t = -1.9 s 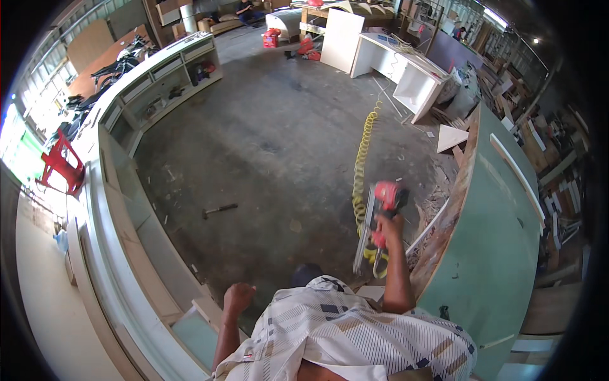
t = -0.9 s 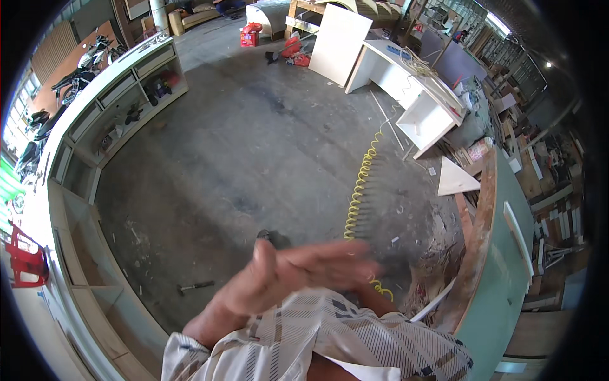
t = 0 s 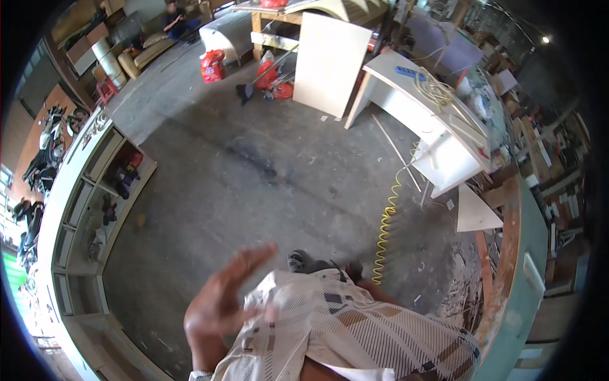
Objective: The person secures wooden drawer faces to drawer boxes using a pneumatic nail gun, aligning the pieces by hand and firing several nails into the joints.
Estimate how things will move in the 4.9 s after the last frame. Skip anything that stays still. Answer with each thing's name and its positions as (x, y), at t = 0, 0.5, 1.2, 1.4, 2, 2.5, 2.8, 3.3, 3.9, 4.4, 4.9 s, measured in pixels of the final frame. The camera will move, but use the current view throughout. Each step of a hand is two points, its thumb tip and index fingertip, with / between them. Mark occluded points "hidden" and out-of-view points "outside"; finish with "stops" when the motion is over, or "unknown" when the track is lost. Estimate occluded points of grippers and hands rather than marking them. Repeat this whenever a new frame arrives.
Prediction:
red pneumatic nail gun: (354, 271) (326, 181) (294, 144) (293, 120) (261, 101) (251, 116) (254, 118) (254, 117) (256, 116) (284, 86) (294, 53)
strip of nails: hidden hidden hidden hidden hidden hidden hidden hidden hidden (288, 73) (312, 53)
left hand: (279, 314)/(270, 254) (228, 158)/(222, 164) (236, 92)/(231, 97) (233, 84)/(229, 87) (251, 91)/(251, 91) (264, 104)/(267, 102) (263, 105)/(267, 103) (266, 104)/(267, 103) (266, 97)/(269, 97) (287, 72)/(289, 72) (307, 53)/(309, 54)
right hand: (353, 289)/(355, 286) (321, 192)/(323, 193) (285, 150)/(285, 151) (285, 123)/(289, 124) (257, 101)/(263, 103) (248, 117)/(253, 118) (251, 118)/(256, 120) (250, 117)/(256, 119) (252, 116)/(257, 118) (282, 82)/(284, 87) (291, 51)/(293, 55)

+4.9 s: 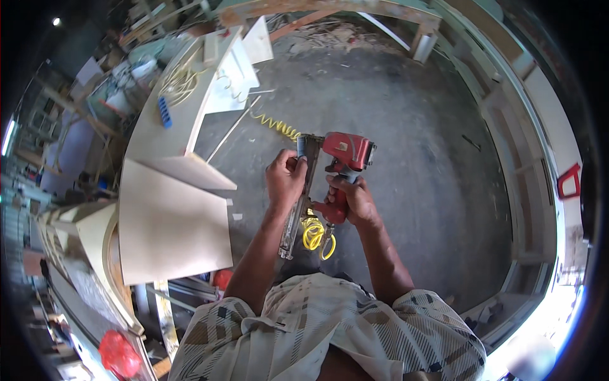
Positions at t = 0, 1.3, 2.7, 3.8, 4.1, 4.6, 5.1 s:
red pneumatic nail gun: (335, 170) (356, 146) (439, 138) (493, 120) (491, 106) (490, 82) (474, 90)
left hand: (303, 159)/(299, 159) (349, 134)/(344, 130) (420, 109)/(421, 118) (424, 63)/(421, 66) (443, 63)/(439, 65) (466, 56)/(462, 57) (475, 62)/(473, 63)
right hand: (331, 180)/(331, 176) (350, 147)/(354, 144) (443, 139)/(442, 139) (494, 118)/(496, 120) (489, 105)/(490, 107) (486, 79)/(489, 82) (474, 89)/(474, 91)

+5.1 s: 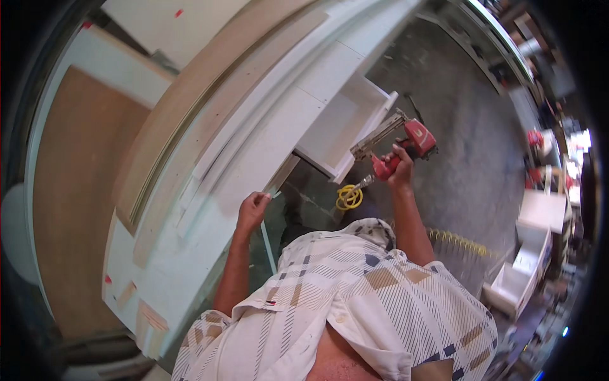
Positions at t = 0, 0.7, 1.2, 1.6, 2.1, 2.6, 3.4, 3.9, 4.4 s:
red pneumatic nail gun: (398, 143) (400, 178) (385, 212) (375, 210) (368, 207) stops
white drawer with wooden face: (344, 129) (344, 129) (369, 126) (362, 133) (354, 145) (352, 149) (353, 151) stops
left hand: (269, 196)/(268, 198) (310, 182)/(307, 184) (337, 155)/(331, 157) (340, 151)/(330, 157) (340, 152)/(333, 158) (340, 152)/(336, 158) stops
right hand: (395, 146)/(397, 143) (400, 176)/(400, 175) (384, 212)/(383, 210) (375, 212)/(372, 209) (367, 209)/(364, 205) stops

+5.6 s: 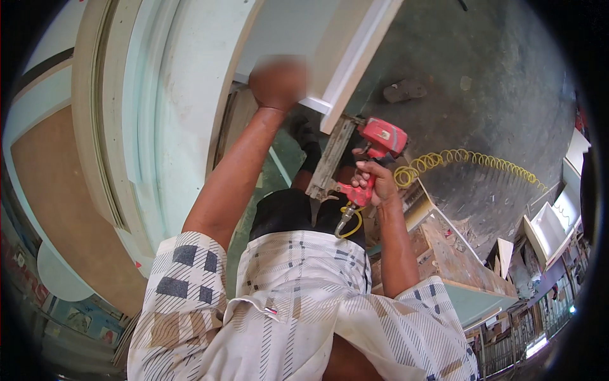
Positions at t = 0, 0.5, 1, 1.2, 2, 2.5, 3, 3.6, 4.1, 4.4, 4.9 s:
red pneumatic nail gun: (365, 156) (398, 153) (476, 182) (477, 197) (493, 169) (474, 150) (468, 160) (467, 165) (455, 168) (461, 181) (379, 231)
white drawer with wooden face: (319, 48) (312, 11) (316, 14) (322, 16) (334, 19) (325, 15) outside outside outside stops
white drawer with wooden face: hidden hidden hidden hidden hidden hidden hidden hidden (266, 289) (266, 289) (215, 289)
left hand: (293, 61)/(289, 70) (299, 56)/(286, 70) (331, 91)/(315, 69) (331, 97)/(320, 78) (336, 100)/(321, 77) (333, 99)/(318, 78) (326, 75)/(295, 30) (259, 52)/(217, 23) (259, 135)/(249, 137) (278, 215)/(273, 216) (255, 169)/(222, 156)
right hand: (361, 164)/(354, 152) (395, 166)/(392, 159) (466, 193)/(468, 195) (464, 209)/(465, 213) (481, 198)/(482, 193) (465, 176)/(468, 180) (455, 188)/(460, 189) (462, 193)/(466, 191) (450, 183)/(450, 183) (452, 190)/(454, 199) (371, 235)/(377, 232)

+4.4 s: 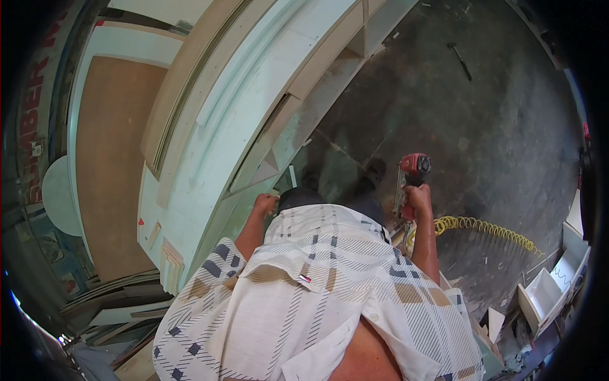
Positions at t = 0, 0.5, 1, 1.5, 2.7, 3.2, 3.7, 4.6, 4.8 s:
red pneumatic nail gun: (412, 179) (342, 198) (347, 195) (358, 180) (354, 169) (345, 165) stops
white drawer with wooden face: (267, 136) (240, 149) (250, 143) (266, 144) (274, 133) (279, 126) (280, 126) stops
left hand: (279, 196)/(275, 199) (274, 157)/(258, 140) (275, 160)/(258, 149) (310, 159)/(301, 156) (318, 153)/(313, 144) (315, 154)/(311, 143) stops
right hand: (405, 186)/(407, 193) (337, 198)/(341, 200) (342, 198)/(348, 199) (359, 181)/(355, 178) (349, 173)/(350, 167) (340, 171)/(339, 164) stops

